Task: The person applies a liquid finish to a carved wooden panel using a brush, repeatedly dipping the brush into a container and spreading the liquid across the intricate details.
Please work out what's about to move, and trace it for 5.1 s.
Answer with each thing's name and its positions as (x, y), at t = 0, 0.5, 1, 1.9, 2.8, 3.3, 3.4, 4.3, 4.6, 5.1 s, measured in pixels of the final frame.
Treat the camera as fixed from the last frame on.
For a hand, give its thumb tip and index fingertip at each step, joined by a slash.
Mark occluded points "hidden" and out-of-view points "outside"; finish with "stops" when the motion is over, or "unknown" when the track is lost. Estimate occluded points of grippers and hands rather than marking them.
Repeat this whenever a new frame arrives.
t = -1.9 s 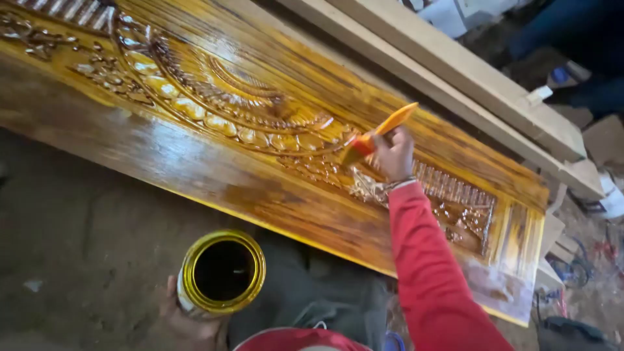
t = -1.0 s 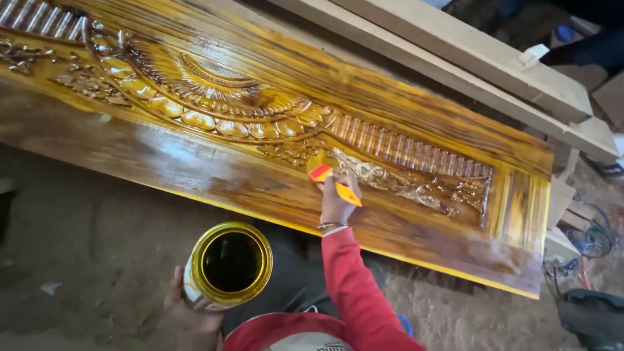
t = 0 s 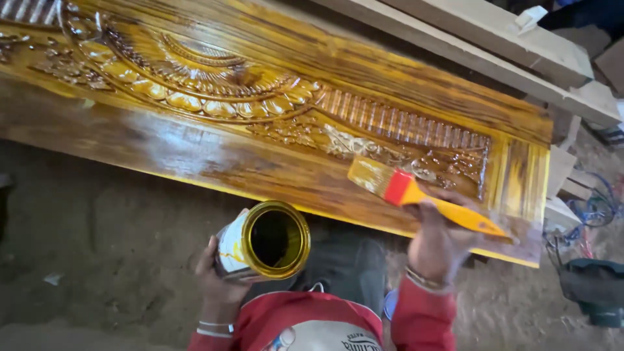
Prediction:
orange paintbrush with red band: (421, 196) (341, 253) (373, 272) (387, 144) (345, 84) (340, 87) (341, 88) (374, 123) (340, 127) (342, 162)
open varnish tin with gold rim and white label: (263, 243) (275, 254) (277, 252) (259, 228) (240, 234) (226, 240) (226, 237) (228, 240) (224, 237) (217, 249)
left hand: (212, 237)/(245, 216) (227, 247)/(250, 217) (228, 240)/(257, 217) (209, 224)/(235, 210) (190, 238)/(215, 221) (177, 246)/(204, 225) (176, 244)/(205, 223) (181, 244)/(206, 226) (175, 243)/(204, 226) (168, 258)/(193, 236)
right hand: (431, 199)/(446, 192) (336, 253)/(344, 244) (377, 268)/(385, 263) (402, 142)/(405, 138) (346, 80)/(345, 78) (337, 86)/(334, 84) (337, 91)/(336, 88) (377, 121)/(385, 117) (346, 126)/(349, 124) (341, 163)/(344, 160)

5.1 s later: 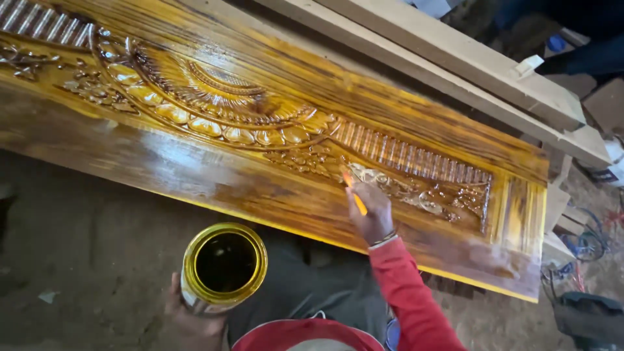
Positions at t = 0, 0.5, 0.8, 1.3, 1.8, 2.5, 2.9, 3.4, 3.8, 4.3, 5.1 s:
orange paintbrush with red band: (353, 189) (333, 189) (330, 191) (333, 192) (330, 194) (328, 195) (335, 198) (345, 191) (360, 212) (374, 190) (376, 180)
open varnish tin with gold rim and white label: (223, 269) (215, 277) (214, 275) (209, 273) (211, 279) (211, 282) (205, 282) (208, 275) (220, 276) (225, 276) (247, 272)
left hand: (174, 277)/(200, 255) (164, 288)/(194, 265) (164, 286)/(191, 264) (161, 285)/(192, 258) (170, 285)/(192, 262) (162, 286)/(188, 260) (161, 288)/(186, 263) (165, 284)/(189, 261) (176, 280)/(199, 258) (179, 278)/(205, 256) (196, 271)/(225, 253)
right hand: (352, 190)/(355, 188) (329, 210)/(323, 197) (322, 207)/(318, 193) (325, 212)/(320, 198) (321, 213)/(320, 195) (323, 208)/(320, 202) (329, 218)/(325, 205) (344, 213)/(343, 203) (360, 225)/(357, 218) (373, 191)/(378, 192) (375, 182)/(377, 179)

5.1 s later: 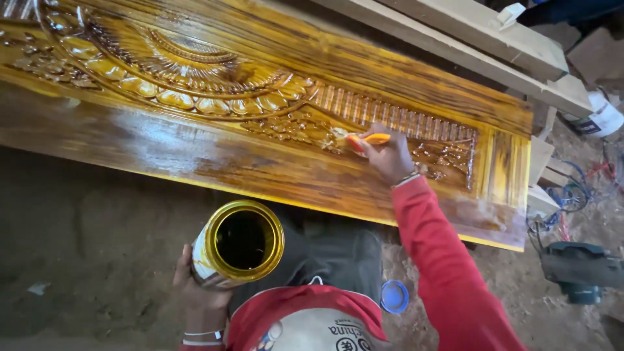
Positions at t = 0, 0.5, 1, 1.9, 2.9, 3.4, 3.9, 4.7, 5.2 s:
orange paintbrush with red band: (361, 142) (423, 186) (346, 234) (373, 151) (328, 106) (323, 97) (327, 96) (338, 224) (323, 229)
open varnish tin with gold rim and white label: (237, 245) (261, 240) (277, 243) (236, 237) (224, 239) (212, 243) (199, 247) (260, 232) (263, 237)
left hand: (184, 248)/(213, 227) (210, 236)/(239, 211) (227, 237)/(251, 208) (184, 239)/(210, 221) (171, 247)/(200, 225) (157, 254)/(180, 235) (142, 260)/(168, 234) (208, 232)/(232, 200) (215, 235)/(235, 206)
right hand: (360, 145)/(361, 141) (432, 186)/(447, 190) (337, 234)/(345, 228) (371, 151)/(371, 145) (325, 106)/(324, 103) (319, 99)/(314, 93) (321, 91)/(318, 86) (333, 220)/(341, 212) (316, 227)/(322, 219)

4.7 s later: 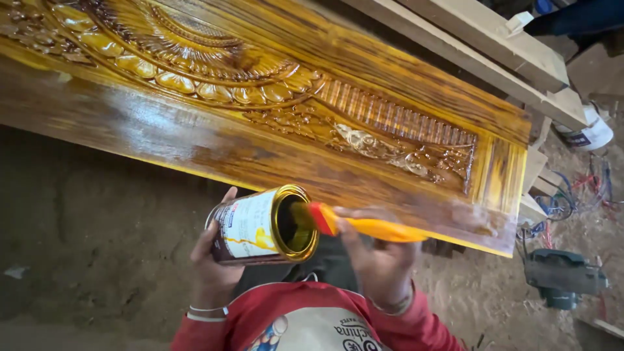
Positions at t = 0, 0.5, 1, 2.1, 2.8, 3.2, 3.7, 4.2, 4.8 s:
orange paintbrush with red band: (351, 223) (335, 227) (371, 234) (362, 171) (355, 143) (364, 134) (360, 134) (376, 156) (350, 178)
open varnish tin with gold rim and white label: (263, 226) (265, 232) (258, 226) (217, 231) (215, 232) (219, 232) (223, 232) (227, 230) (233, 237)
left hand: (210, 225)/(234, 192) (217, 228)/(236, 199) (204, 223)/(233, 199) (164, 239)/(191, 219) (162, 241)/(189, 219) (166, 241)/(192, 222) (169, 238)/(195, 216) (173, 236)/(200, 218) (182, 238)/(210, 220)
right hand: (345, 219)/(355, 211) (327, 225)/(334, 218) (378, 237)/(390, 231) (359, 177)/(357, 172) (351, 149)/(353, 144) (367, 132)/(369, 129) (362, 133)/(365, 129) (373, 157)/(375, 156) (353, 200)/(348, 186)

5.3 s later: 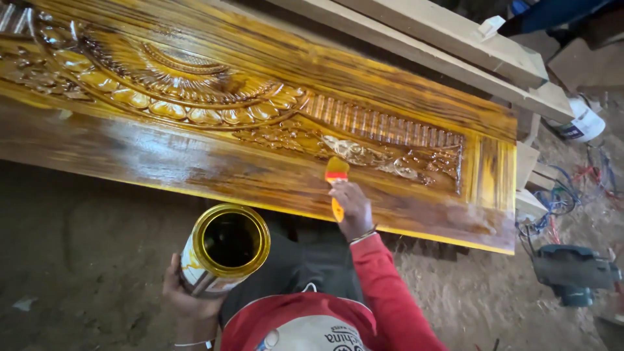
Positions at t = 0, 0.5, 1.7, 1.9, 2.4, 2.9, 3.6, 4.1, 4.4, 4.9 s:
orange paintbrush with red band: (337, 185) (342, 181) (368, 148) (366, 147) (358, 149) (355, 137) (360, 149) (386, 152) (368, 156) (426, 189)
open varnish tin with gold rim and white label: (224, 251) (228, 251) (224, 251) (224, 250) (215, 252) (217, 254) (231, 249) (241, 250) (249, 249) (269, 236)
left hand: (173, 259)/(200, 239) (175, 258)/(196, 243) (172, 258)/(199, 236) (172, 258)/(199, 237) (163, 262)/(189, 241) (163, 262)/(191, 241) (178, 253)/(206, 235) (189, 251)/(216, 235) (199, 245)/(227, 228) (218, 230)/(248, 206)
right hand: (337, 202)/(335, 192) (341, 199)/(336, 187) (368, 144)/(369, 143) (362, 146)/(364, 145) (358, 147)/(360, 146) (352, 136)/(354, 134) (354, 150)/(359, 149) (381, 153)/(384, 152) (361, 158)/(360, 158) (438, 190)/(446, 185)

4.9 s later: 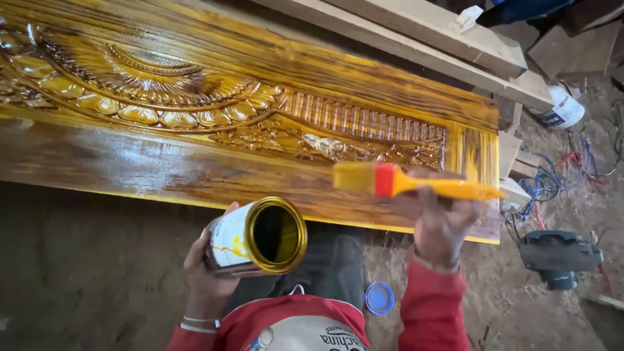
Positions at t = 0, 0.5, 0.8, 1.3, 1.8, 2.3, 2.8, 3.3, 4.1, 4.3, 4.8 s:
orange paintbrush with red band: (409, 183) (332, 235) (354, 233) (373, 254) (337, 255) (390, 250) (385, 249) (352, 139) (330, 117) (327, 105) (331, 101)
open varnish tin with gold rim and white label: (255, 238) (268, 241) (267, 239) (260, 240) (266, 247) (265, 238) (254, 237) (240, 241) (229, 244) stops
left hand: (202, 234)/(232, 208) (219, 233)/(243, 205) (218, 233)/(241, 208) (209, 233)/(235, 206) (218, 236)/(243, 208) (213, 231)/(242, 209) (200, 235)/(231, 209) (188, 238)/(222, 215) (176, 245)/(211, 219) (177, 245)/(210, 221) (171, 246)/(208, 218)
right hand: (422, 184)/(430, 178) (322, 239)/(330, 232) (352, 234)/(357, 227) (376, 275)/(387, 268) (351, 278)/(335, 266) (381, 258)/(387, 244) (404, 281)/(386, 277) (354, 137)/(354, 133) (331, 114)/(330, 110) (327, 101)/(327, 101) (324, 103)/(327, 103)

